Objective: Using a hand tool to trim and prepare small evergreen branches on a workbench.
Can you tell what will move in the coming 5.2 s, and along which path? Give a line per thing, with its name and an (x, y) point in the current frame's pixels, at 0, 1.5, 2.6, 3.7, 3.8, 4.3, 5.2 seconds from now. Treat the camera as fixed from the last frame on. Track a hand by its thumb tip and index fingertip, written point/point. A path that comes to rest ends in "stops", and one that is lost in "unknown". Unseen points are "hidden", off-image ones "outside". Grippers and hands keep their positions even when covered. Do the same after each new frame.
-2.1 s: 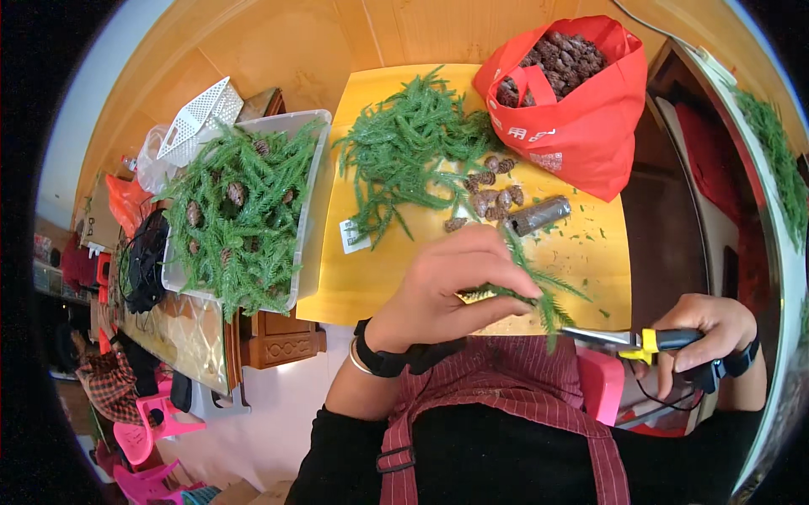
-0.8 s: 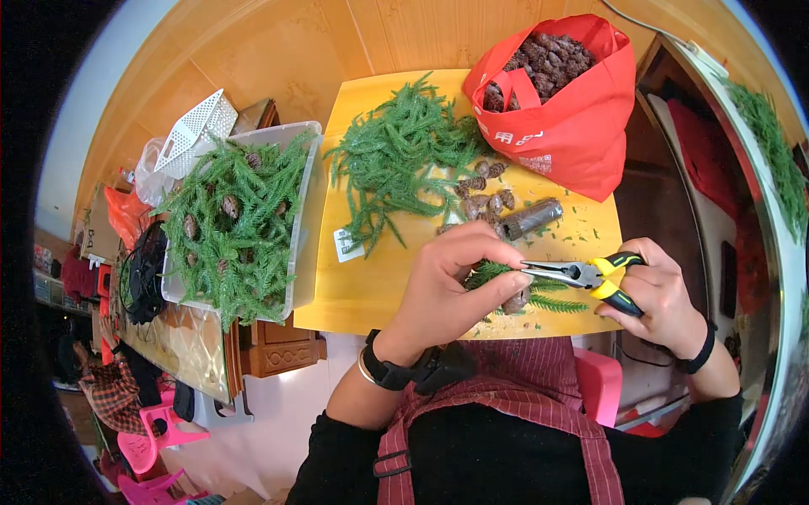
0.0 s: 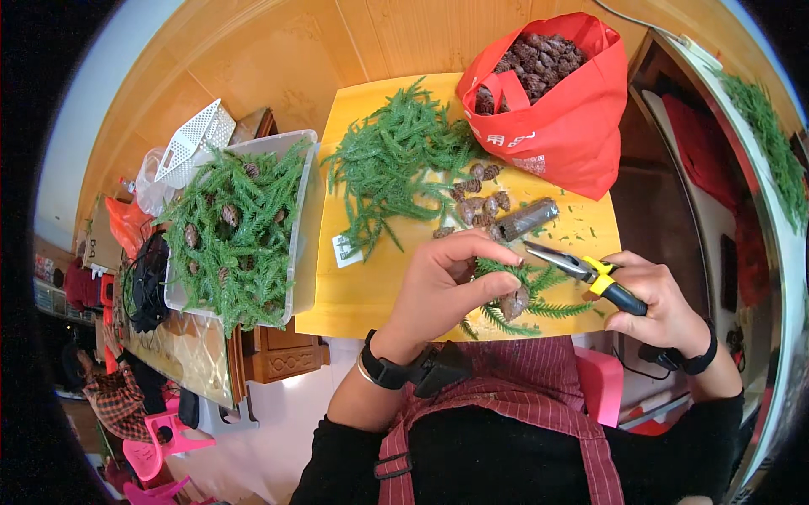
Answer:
yellow and black needle-nose pliers: (592, 274) (587, 273) (584, 277) (582, 276) (583, 276) (583, 276) (609, 256)
small evergreen wreath with pine cone: (516, 299) (511, 325) (502, 279) (505, 322) (506, 323) (507, 322) (504, 280)
left hand: (511, 283)/(516, 263) (514, 297)/(517, 280) (505, 279)/(503, 264) (506, 298)/(508, 278) (506, 298)/(508, 278) (507, 300)/(507, 278) (512, 293)/(508, 274)
right hand: (604, 336)/(603, 306) (600, 312)/(616, 281) (591, 326)/(611, 298) (595, 315)/(608, 283) (595, 314)/(608, 283) (597, 318)/(608, 288) (620, 289)/(625, 278)

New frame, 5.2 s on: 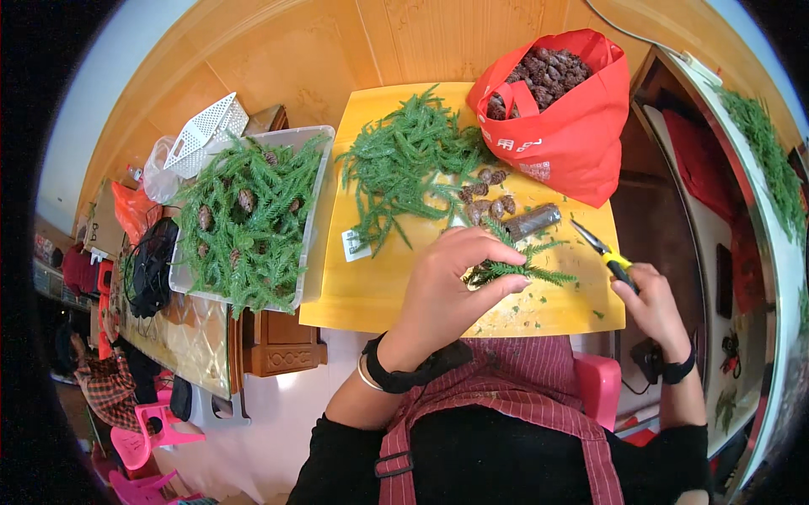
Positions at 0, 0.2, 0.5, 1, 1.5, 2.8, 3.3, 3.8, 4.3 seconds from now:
yellow and black needle-nose pliers: (608, 258) (591, 272) (573, 272) stops
small evergreen wreath with pine cone: (512, 268) (517, 278) (450, 283) (271, 254) (182, 220) (208, 159) (179, 151) (195, 180) hidden
left hand: (519, 280)/(515, 262) (508, 272)/(504, 256) (428, 250)/(429, 240) (241, 223)/(242, 218) (134, 184)/(157, 183) (206, 164)/(204, 146) (186, 156)/(185, 143) (195, 185)/(189, 162) (425, 228)/(436, 205)
right hand: (618, 289)/(623, 278) (598, 302)/(608, 295) (583, 309)/(589, 296) (596, 308)/(604, 289) (589, 280)/(592, 253) (565, 290)/(567, 262) (559, 288)/(563, 261) (567, 286)/(570, 258) (528, 289)/(526, 262)

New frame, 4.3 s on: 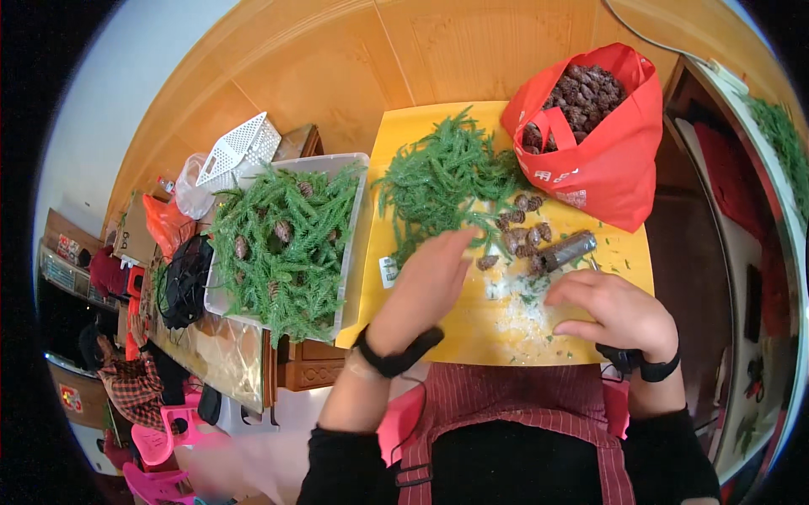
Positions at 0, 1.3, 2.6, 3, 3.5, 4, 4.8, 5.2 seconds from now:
green evergreen sprig: hidden (530, 268) (542, 282) (542, 287) (543, 289) (548, 291) (550, 298) (553, 304)
left hand: (465, 264)/(476, 240) (506, 253)/(529, 241) (538, 279)/(534, 264) (541, 281)/(538, 271) (542, 285)/(539, 265) (547, 283)/(540, 264) (537, 268)/(533, 261) (546, 279)/(548, 272)
right hand: (563, 327)/(562, 299) (553, 309)/(560, 272) (552, 313)/(565, 255) (545, 331)/(555, 257) (544, 328)/(551, 263) (551, 323)/(563, 272) (582, 289)/(565, 266) (577, 301)/(559, 289)

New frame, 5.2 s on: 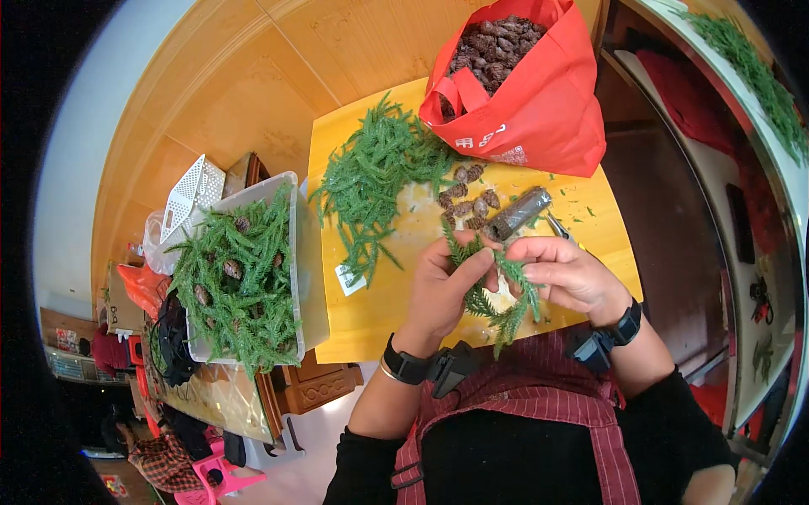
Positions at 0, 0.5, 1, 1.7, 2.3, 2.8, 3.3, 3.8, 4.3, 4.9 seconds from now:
green evergreen sprig: (499, 278) (494, 274) (495, 272) (502, 270) (507, 266) (508, 270) (514, 274) (487, 266) (497, 266) (508, 267)
left hand: (485, 253)/(487, 245) (485, 252)/(491, 246) (487, 263)/(487, 241) (481, 261)/(478, 252) (475, 246)/(476, 249) (489, 254)/(487, 257) (504, 273)/(503, 271) (460, 242)/(448, 227) (475, 251)/(461, 237) (493, 265)/(478, 234)
right hand: (526, 269)/(503, 260) (516, 261)/(510, 245) (520, 260)/(523, 241) (531, 255)/(522, 245) (530, 251)/(516, 228) (519, 261)/(506, 238) (523, 258)/(520, 249) (541, 263)/(529, 234) (539, 262)/(521, 220) (519, 265)/(502, 235)

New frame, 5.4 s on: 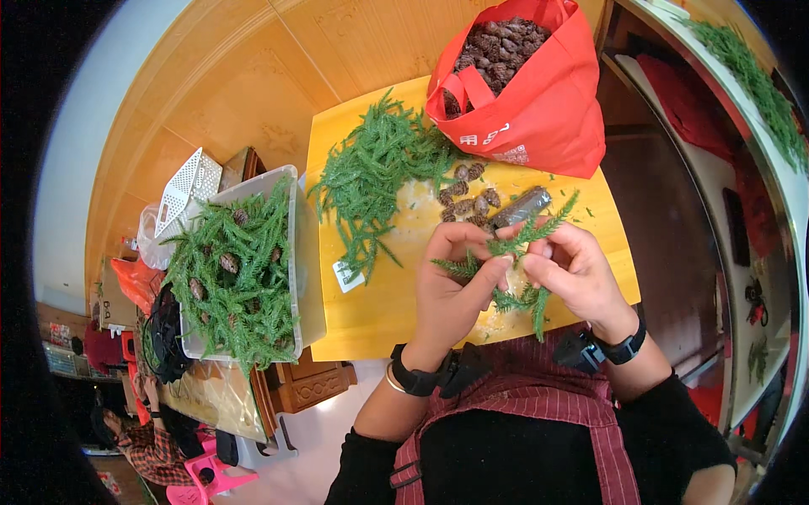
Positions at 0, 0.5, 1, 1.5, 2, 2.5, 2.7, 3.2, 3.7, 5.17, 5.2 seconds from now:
green evergreen sprig: (516, 263) (518, 265) (519, 262) (519, 261) (513, 275) (520, 286) (522, 289) (500, 278) (493, 264) (516, 264) (516, 264)
left hand: (503, 258)/(483, 242) (503, 264)/(491, 249) (506, 264)/(494, 252) (500, 255)/(495, 245) (503, 247)/(502, 239) (510, 264)/(510, 255) (510, 268)/(511, 260) (496, 257)/(496, 250) (484, 239)/(485, 234) (501, 260)/(501, 248) (502, 261)/(501, 250)
right hand: (525, 265)/(513, 241) (529, 260)/(520, 240) (530, 259)/(518, 238) (526, 259)/(527, 238) (530, 260)/(525, 253) (538, 270)/(530, 268) (534, 280)/(530, 276) (518, 267)/(533, 258) (510, 245)/(526, 234) (526, 261)/(530, 241) (525, 262)/(530, 241)

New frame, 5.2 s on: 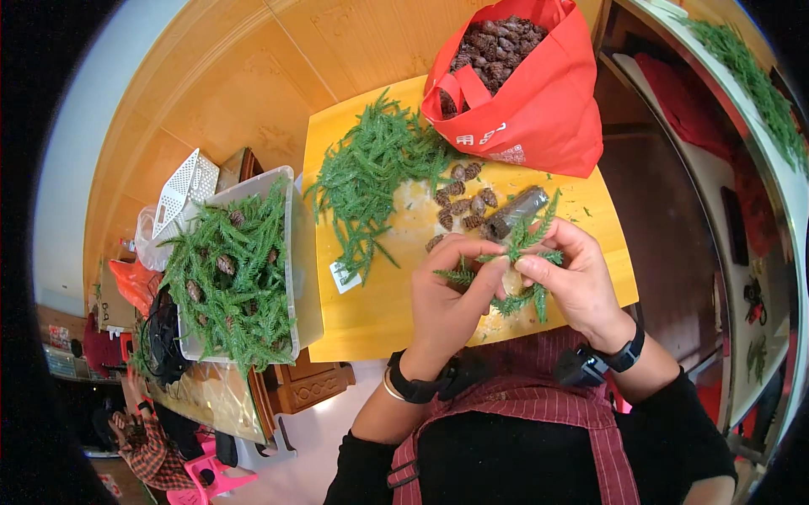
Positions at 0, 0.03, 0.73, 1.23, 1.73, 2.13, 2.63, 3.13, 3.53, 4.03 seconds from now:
green evergreen sprig: (513, 265) (513, 265) (513, 268) (507, 277) (513, 288) (510, 287) (511, 275) (513, 285) (514, 279) (518, 272)
left hand: (498, 262)/(497, 249) (499, 262)/(498, 252) (494, 261)/(492, 258) (498, 256)/(497, 251) (503, 268)/(499, 262) (503, 268)/(502, 263) (493, 260)/(491, 248) (504, 289)/(503, 275) (506, 287)/(504, 274) (499, 262)/(496, 258)
right hand: (522, 263)/(527, 242) (522, 263)/(526, 242) (516, 267)/(525, 245) (529, 263)/(530, 265) (532, 280)/(526, 268) (525, 284)/(535, 269) (524, 266)/(536, 250) (528, 277)/(518, 280) (525, 281)/(520, 275) (529, 270)/(525, 251)

